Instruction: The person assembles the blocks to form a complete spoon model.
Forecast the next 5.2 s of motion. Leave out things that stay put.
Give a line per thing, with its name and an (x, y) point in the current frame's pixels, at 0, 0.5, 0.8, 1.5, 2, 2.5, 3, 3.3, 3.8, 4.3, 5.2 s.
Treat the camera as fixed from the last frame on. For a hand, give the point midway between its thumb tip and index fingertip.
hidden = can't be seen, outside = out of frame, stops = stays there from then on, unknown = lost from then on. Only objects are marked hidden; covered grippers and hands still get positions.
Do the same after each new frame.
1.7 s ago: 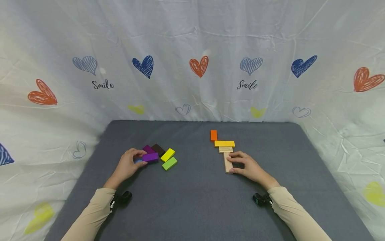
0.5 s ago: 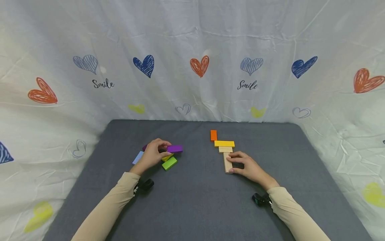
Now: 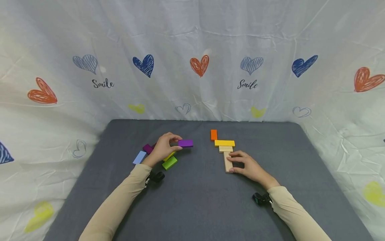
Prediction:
bright purple block: (186, 143) (200, 141) (211, 141) (222, 136) (224, 136) stops
left hand: (180, 145) (195, 142) (206, 141) (217, 135) (219, 135) (219, 136) (220, 136) (219, 136) (218, 136) (218, 136) (214, 133)

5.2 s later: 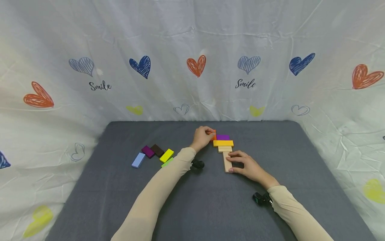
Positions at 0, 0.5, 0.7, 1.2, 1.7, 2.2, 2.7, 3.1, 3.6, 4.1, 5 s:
dark purple block: (148, 151) (148, 151) (148, 151) (148, 151) (148, 151) (148, 151) (148, 152) (148, 152) (148, 151) (151, 147) (181, 135)
left hand: (213, 133) (187, 134) (169, 138) (143, 144) (142, 148) (142, 148) (143, 148) (143, 149) (143, 149) (145, 145) (175, 135)

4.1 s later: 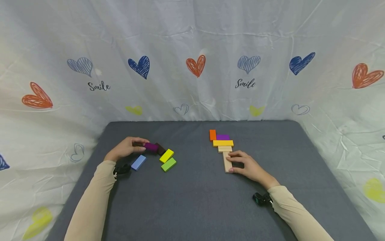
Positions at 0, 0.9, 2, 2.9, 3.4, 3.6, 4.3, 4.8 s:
dark purple block: (150, 147) (181, 135) (218, 128) (222, 131) stops
left hand: (145, 146) (175, 135) (212, 128) (216, 130) stops

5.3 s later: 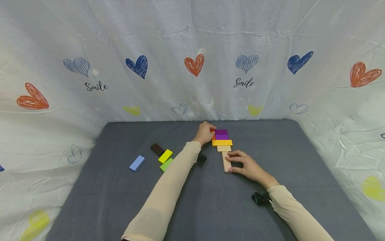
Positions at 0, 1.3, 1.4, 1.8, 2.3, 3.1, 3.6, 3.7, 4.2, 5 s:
dark brown block: (157, 149) (157, 149) (157, 149) (157, 149) (157, 149) (157, 149) (157, 149) (157, 149) (157, 149) (199, 137)
left hand: (214, 131) (182, 132) (175, 134) (154, 141) (147, 148) (151, 149) (152, 151) (152, 151) (152, 151) (194, 139)

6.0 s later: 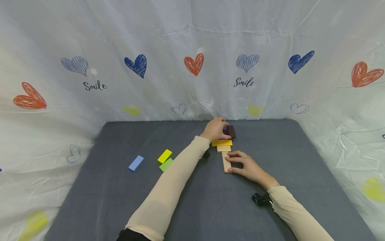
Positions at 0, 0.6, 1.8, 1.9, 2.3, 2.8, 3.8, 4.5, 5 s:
left hand: (228, 132) (230, 133) (228, 134) (228, 134) (231, 135) (232, 139) (181, 138) (162, 157) (162, 156)

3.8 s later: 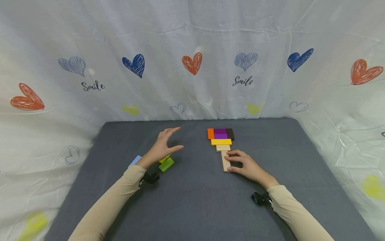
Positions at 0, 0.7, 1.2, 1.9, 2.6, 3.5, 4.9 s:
bright lemon-yellow block: (165, 159) (165, 159) (163, 155) (200, 165) (229, 186) (229, 180) (229, 179)
left hand: (180, 138) (162, 156) (161, 155) (197, 167) (226, 188) (227, 181) (195, 168)

